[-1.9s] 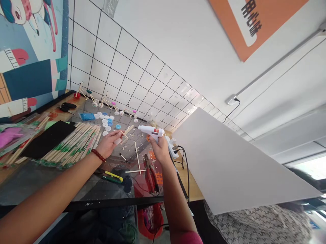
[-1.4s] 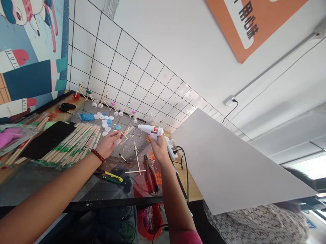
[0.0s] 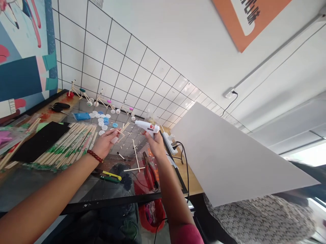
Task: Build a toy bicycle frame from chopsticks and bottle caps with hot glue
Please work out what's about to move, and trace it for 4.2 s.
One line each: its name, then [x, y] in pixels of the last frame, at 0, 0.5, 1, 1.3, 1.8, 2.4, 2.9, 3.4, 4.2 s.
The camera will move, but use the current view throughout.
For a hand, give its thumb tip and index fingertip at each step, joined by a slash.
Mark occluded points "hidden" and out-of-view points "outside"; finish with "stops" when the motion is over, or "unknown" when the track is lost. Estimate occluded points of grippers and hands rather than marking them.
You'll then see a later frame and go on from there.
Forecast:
white hot glue gun: [149, 128] [157, 132] [158, 144] stops
short black-tipped handlebar stick: [121, 156] [121, 156] [121, 156] [121, 156] [121, 156] [137, 135] [128, 117] [136, 121] [130, 123]
left hand: [120, 131]/[119, 129] [119, 130]/[118, 130] [116, 129]/[114, 130] [114, 128]/[112, 129] [114, 127]/[113, 127] [119, 131]/[118, 130] [117, 131]/[117, 130] [120, 133]/[119, 131] [120, 133]/[120, 132]
right hand: [146, 133]/[146, 128] [154, 137]/[153, 134] [155, 147]/[156, 143] [155, 150]/[157, 145] [135, 164]/[133, 164] [137, 139]/[135, 138] [134, 121]/[130, 119] [140, 125]/[136, 123] [135, 126]/[132, 125]

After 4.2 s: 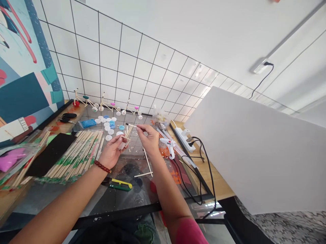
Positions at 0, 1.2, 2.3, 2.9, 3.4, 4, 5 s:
chopstick bicycle frame with cap wheels: [125, 138] [125, 138] [125, 139] [125, 138] [124, 137] [125, 144] [124, 146]
short black-tipped handlebar stick: [132, 125] [132, 126] [132, 127] [132, 127] [129, 125] [127, 132] [125, 132]
right hand: [138, 128]/[135, 127] [138, 129]/[134, 128] [137, 130]/[134, 129] [137, 130]/[135, 129] [129, 137]/[133, 131] [127, 146]/[127, 146] [125, 149]/[125, 147]

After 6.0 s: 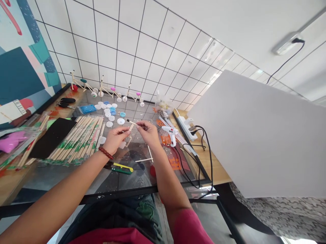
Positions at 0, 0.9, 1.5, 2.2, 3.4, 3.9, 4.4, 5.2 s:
short black-tipped handlebar stick: [133, 123] [133, 123] [131, 121] [127, 119] [133, 122] stops
left hand: [134, 132]/[131, 129] [134, 132]/[131, 129] [132, 130]/[129, 127] [129, 127]/[126, 126] [133, 131]/[130, 129] [133, 131]/[129, 129] [132, 131]/[129, 128] [131, 129]/[128, 127]
right hand: [137, 127]/[135, 124] [137, 127]/[134, 125] [136, 128]/[140, 117] [134, 128]/[132, 125] [137, 124]/[136, 123] [137, 125]/[135, 125] [137, 125]/[135, 125] [136, 128]/[137, 119]

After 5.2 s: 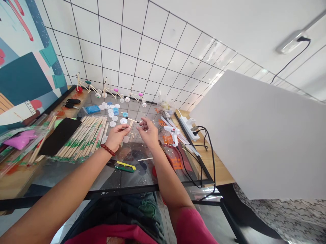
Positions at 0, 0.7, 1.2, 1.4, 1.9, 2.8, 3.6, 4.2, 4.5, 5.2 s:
short black-tipped handlebar stick: [133, 121] [131, 120] [127, 118] [128, 118] [130, 119] [132, 120] [132, 120] [132, 120] [132, 118] [137, 121]
right hand: [138, 128]/[139, 119] [141, 125]/[139, 124] [128, 137]/[128, 135] [128, 137]/[128, 136] [129, 136]/[131, 133] [138, 123]/[135, 121] [136, 123]/[136, 118] [135, 124]/[136, 117] [135, 124]/[136, 118] [147, 121]/[151, 116]

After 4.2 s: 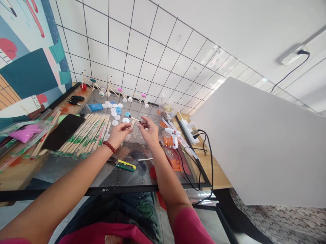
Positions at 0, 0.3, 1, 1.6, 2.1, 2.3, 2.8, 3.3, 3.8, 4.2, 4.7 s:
chopstick bicycle frame with cap wheels: [131, 129] [131, 128] [135, 127] [136, 125] [134, 125] [132, 126] [133, 123] [134, 126] stops
short black-tipped handlebar stick: [135, 119] [135, 118] [140, 121] [146, 118] [141, 114] [136, 115] [134, 117] [140, 119] [139, 120] stops
right hand: [138, 124]/[139, 117] [138, 124]/[139, 118] [150, 122]/[154, 117] [150, 121]/[151, 121] [135, 127]/[135, 129] [133, 129]/[133, 131] [142, 125]/[143, 123] [140, 125]/[142, 122] [140, 126]/[142, 120] [143, 125]/[140, 123] [143, 125]/[140, 124]

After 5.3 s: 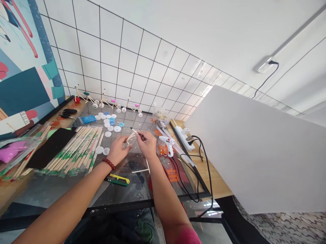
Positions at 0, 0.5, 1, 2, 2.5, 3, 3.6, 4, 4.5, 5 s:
chopstick bicycle frame with cap wheels: [130, 139] [129, 139] [127, 138] [124, 135] [124, 136] [121, 138] [126, 138] [124, 137] [124, 139] [126, 140]
short black-tipped handlebar stick: [135, 132] [135, 132] [133, 130] [132, 127] [124, 119] [123, 120] [132, 128] stops
left hand: [131, 146]/[131, 139] [131, 146]/[131, 138] [130, 143]/[130, 136] [129, 141]/[122, 126] [124, 133]/[127, 130] [119, 131]/[126, 131] [131, 141]/[128, 134] [129, 140]/[126, 133] [130, 143]/[125, 137] [132, 144]/[127, 138]
right hand: [138, 135]/[135, 133] [137, 135]/[135, 134] [135, 137]/[140, 126] [137, 141]/[136, 132] [140, 141]/[137, 131] [140, 140]/[137, 133] [145, 133]/[143, 130] [143, 130]/[140, 129] [133, 135]/[133, 131] [135, 134]/[136, 131]

